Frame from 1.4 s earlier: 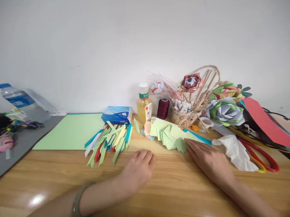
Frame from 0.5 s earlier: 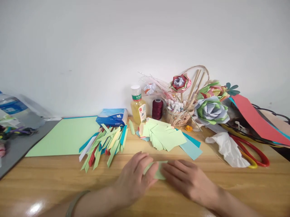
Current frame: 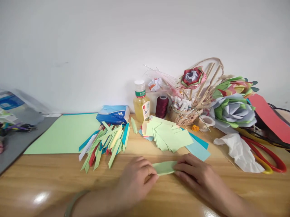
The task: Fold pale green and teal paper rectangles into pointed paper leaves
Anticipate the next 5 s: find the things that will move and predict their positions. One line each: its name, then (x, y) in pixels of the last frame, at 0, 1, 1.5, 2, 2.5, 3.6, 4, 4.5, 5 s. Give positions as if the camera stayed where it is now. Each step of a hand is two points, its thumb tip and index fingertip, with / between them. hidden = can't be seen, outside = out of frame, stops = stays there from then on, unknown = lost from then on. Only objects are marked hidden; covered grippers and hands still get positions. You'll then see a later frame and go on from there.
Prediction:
left hand: (155, 174)/(156, 179) (150, 169)/(151, 169) (149, 168)/(151, 170) (149, 168)/(151, 170) (156, 176)/(155, 173) (152, 171)/(154, 173) (150, 167)/(152, 169) (149, 164)/(151, 166) (148, 164)/(151, 168)
right hand: (178, 170)/(174, 174) (183, 167)/(180, 167) (185, 166)/(183, 166) (185, 166)/(179, 161) (184, 161)/(179, 156) (184, 167)/(182, 166) (183, 165)/(178, 159) (181, 162)/(176, 153) (181, 162)/(174, 151)

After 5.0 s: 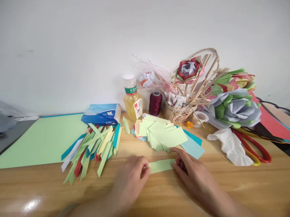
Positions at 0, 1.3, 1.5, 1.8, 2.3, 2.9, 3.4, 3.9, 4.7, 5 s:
pale green paper rectangle: (161, 166) (160, 159) (160, 158) (163, 157) (161, 161) (158, 164) (163, 165) (159, 168) (159, 171) (161, 169)
left hand: (142, 167)/(145, 171) (146, 161)/(150, 161) (151, 164)/(154, 163) (151, 167)/(155, 164) (146, 175)/(151, 164) (147, 182)/(150, 168) (141, 176)/(143, 174) (151, 175)/(153, 162) (154, 180)/(151, 179) (154, 185)/(151, 186)
right hand: (176, 162)/(169, 150) (173, 157)/(168, 160) (174, 166)/(166, 160) (157, 208)/(156, 166) (168, 200)/(171, 166) outside/(169, 168) (180, 197)/(175, 161) (177, 167)/(166, 159) (172, 181)/(168, 185) (171, 183)/(167, 186)

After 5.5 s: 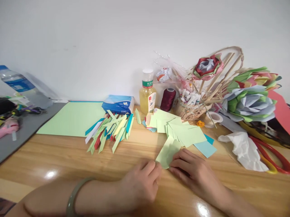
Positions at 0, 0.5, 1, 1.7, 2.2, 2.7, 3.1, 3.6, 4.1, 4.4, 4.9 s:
pale green paper rectangle: (168, 153) (166, 151) (167, 151) (167, 159) (175, 177) (175, 180) (174, 181) (174, 183) (175, 181) (175, 180) (170, 155)
left hand: (155, 177)/(159, 173) (156, 177)/(157, 177) (157, 174)/(162, 169) (153, 162)/(156, 156) (160, 166)/(159, 166) (159, 167)/(164, 163) (160, 166)/(164, 163) (156, 167)/(165, 165) (155, 167)/(163, 164) (157, 168)/(163, 164) (162, 173)/(164, 172)
right hand: (172, 166)/(172, 171) (171, 162)/(171, 167) (171, 161)/(172, 167) (173, 183)/(161, 177) (175, 160)/(172, 157) (174, 157)/(173, 160) (177, 164)/(168, 162) (178, 165)/(167, 162) (182, 169)/(172, 166) (190, 179)/(182, 183) (180, 164)/(173, 164)

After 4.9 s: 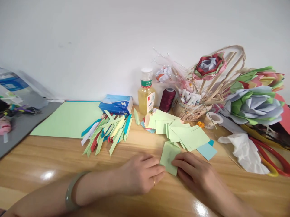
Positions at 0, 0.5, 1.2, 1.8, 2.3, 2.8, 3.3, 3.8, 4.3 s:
pale green paper rectangle: (169, 157) (170, 159) (169, 157) (170, 156) (170, 156) (173, 157) (169, 162) (178, 184) (177, 187)
left hand: (162, 177)/(163, 175) (160, 174)/(162, 171) (160, 172)/(162, 171) (160, 172)/(160, 173) (162, 174)/(162, 171) (162, 175)/(161, 171) (162, 174)/(161, 172) (159, 173)/(165, 169) (159, 173)/(165, 170)
right hand: (180, 167)/(172, 167) (174, 175)/(170, 173) (173, 167)/(173, 174) (174, 164)/(175, 173) (174, 165)/(176, 173) (180, 173)/(171, 172) (167, 201)/(159, 181) (174, 163)/(174, 165) (177, 170)/(171, 170)

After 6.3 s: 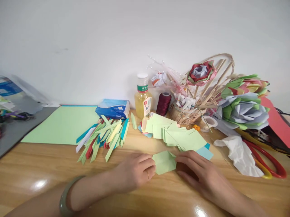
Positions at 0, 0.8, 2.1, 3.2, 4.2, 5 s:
left hand: (155, 169)/(151, 172) (154, 169)/(153, 174) (152, 165)/(153, 169) (153, 166)/(152, 169) (148, 166)/(151, 166) (156, 171)/(155, 173)
right hand: (181, 168)/(174, 163) (178, 171)/(176, 175) (174, 167)/(177, 172) (176, 165)/(177, 172) (186, 178)/(175, 176) (174, 169)/(169, 162)

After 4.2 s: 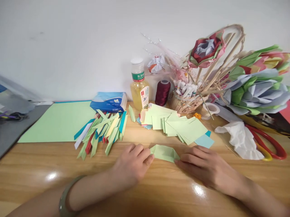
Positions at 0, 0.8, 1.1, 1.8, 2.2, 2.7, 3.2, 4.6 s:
left hand: (149, 158)/(152, 156) (157, 161)/(157, 163) (145, 158)/(154, 158) (158, 164)/(157, 161) (150, 154)/(153, 158) (152, 156)/(151, 158) (152, 151)/(151, 156) (155, 160)/(160, 154)
right hand: (188, 167)/(176, 165) (176, 158)/(170, 152) (176, 159)/(168, 149) (175, 159)/(168, 151) (175, 161)/(171, 157) (174, 157)/(172, 160) (172, 152)/(174, 158) (175, 155)/(164, 148)

